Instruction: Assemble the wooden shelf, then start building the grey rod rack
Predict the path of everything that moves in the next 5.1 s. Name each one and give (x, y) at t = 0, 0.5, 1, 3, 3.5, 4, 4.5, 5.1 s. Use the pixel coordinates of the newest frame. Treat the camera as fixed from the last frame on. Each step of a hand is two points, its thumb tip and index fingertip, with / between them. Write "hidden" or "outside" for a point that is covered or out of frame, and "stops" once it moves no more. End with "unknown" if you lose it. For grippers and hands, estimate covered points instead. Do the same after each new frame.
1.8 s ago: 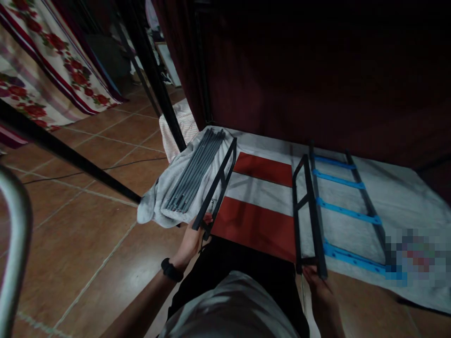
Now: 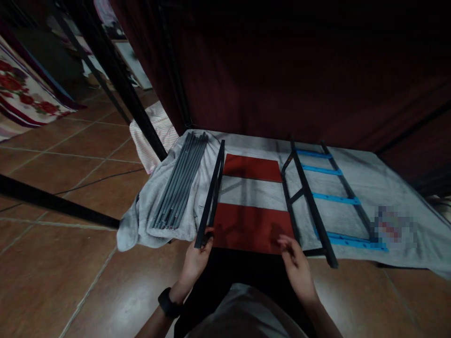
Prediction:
wide red-brown wooden board: (252, 228) (251, 229) (254, 239) (244, 250) (240, 260) (235, 263) (235, 260) (261, 254)
small silver screw: hidden hidden hidden hidden (192, 250) (184, 245) hidden hidden
left hand: (211, 237)/(212, 231) (212, 236)/(211, 225) (214, 239)/(213, 227) (202, 211)/(208, 211) (187, 252)/(190, 253) (180, 248)/(187, 247) (187, 246)/(199, 245) (192, 239)/(201, 240)
right hand: (281, 248)/(277, 239) (258, 207)/(260, 210) (266, 228)/(263, 224) (220, 247)/(201, 226) (220, 247)/(204, 226) (220, 247)/(205, 225) (220, 248)/(203, 226) (213, 239)/(210, 230)

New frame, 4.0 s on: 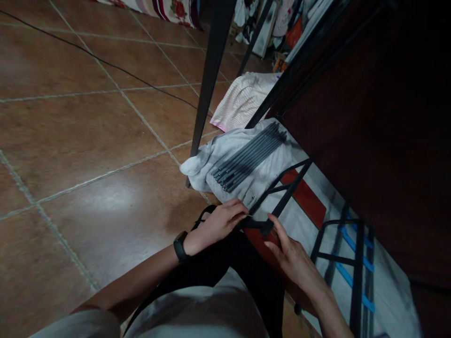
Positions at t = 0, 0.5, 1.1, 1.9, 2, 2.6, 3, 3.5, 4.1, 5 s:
black metal shelf side frame: (280, 192) (282, 192) (290, 195) (295, 195) (296, 195) (296, 195) (293, 197) (293, 199) (293, 198) (288, 198)
wide red-brown wooden board: (276, 267) (281, 266) (304, 282) (308, 288) (309, 288) (310, 289) (311, 289) (313, 292) (312, 292) (306, 290)
left hand: (246, 216)/(248, 220) (254, 221)/(261, 227) (264, 220)/(267, 227) (265, 220)/(265, 227) (264, 220)/(265, 227) (265, 219)/(266, 227) (267, 220)/(267, 225) (269, 221)/(270, 227) (268, 223)/(267, 225) (263, 222)/(266, 227)
right hand: (270, 243)/(269, 214) (270, 244)/(268, 214) (272, 233)/(270, 222) (271, 237)/(263, 225) (271, 237)/(263, 225) (271, 238)/(263, 226) (271, 237)/(264, 229) (273, 238)/(263, 227) stops

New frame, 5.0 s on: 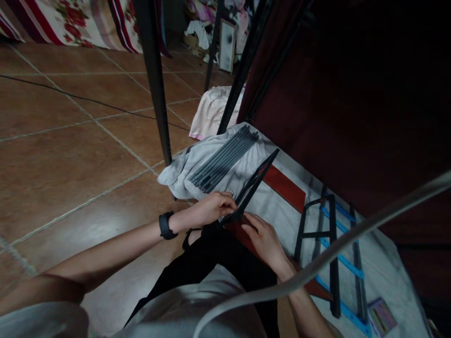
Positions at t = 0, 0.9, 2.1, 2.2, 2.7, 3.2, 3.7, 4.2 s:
wide red-brown wooden board: (278, 262) (257, 252) (276, 263) (278, 262) (284, 263) stops
left hand: (234, 211)/(237, 215) (234, 212)/(235, 218) (238, 214)/(236, 213) (240, 214)/(235, 213) (240, 210)/(238, 209) (240, 213)/(235, 209) stops

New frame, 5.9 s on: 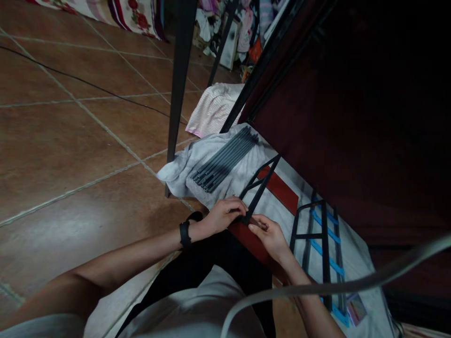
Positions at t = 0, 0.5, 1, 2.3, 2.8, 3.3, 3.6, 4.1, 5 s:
black metal shelf side frame: (257, 188) (259, 187) (267, 187) (265, 187) (262, 186) (261, 185) (260, 185) (258, 184) (256, 187)
wide red-brown wooden board: (269, 260) (273, 258) (282, 254) (283, 264) (276, 262) (267, 255) (264, 252) (263, 251) (268, 256)
left hand: (243, 213)/(245, 218) (249, 210)/(242, 210) (254, 211)/(242, 207) (249, 212)/(244, 211) (248, 211)/(243, 214) (247, 215)/(247, 216) (248, 213)/(245, 216) (244, 215)/(245, 219) (225, 215)/(219, 225)
right hand: (249, 226)/(246, 220) (248, 224)/(244, 218) (248, 222)/(246, 213) (249, 225)/(244, 206) (249, 225)/(245, 208) stops

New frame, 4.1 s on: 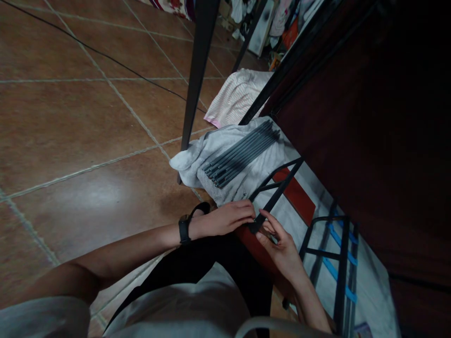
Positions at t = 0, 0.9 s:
wide red-brown wooden board: (271, 267) (277, 274)
left hand: (255, 222)/(255, 225) (233, 215)/(226, 223)

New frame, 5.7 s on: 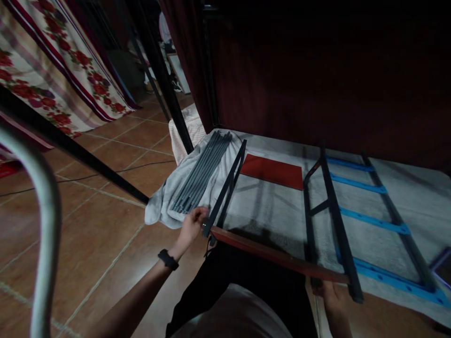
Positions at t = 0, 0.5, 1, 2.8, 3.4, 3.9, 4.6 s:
black metal shelf side frame: hidden (324, 208) (364, 224) (368, 224) (347, 220) (344, 221) (340, 218)
wide red-brown wooden board: (275, 256) (275, 256) (275, 256) hidden (270, 247) (270, 248) (273, 254)
small silver screw: hidden hidden hidden (372, 284) (366, 282) (358, 284) hidden

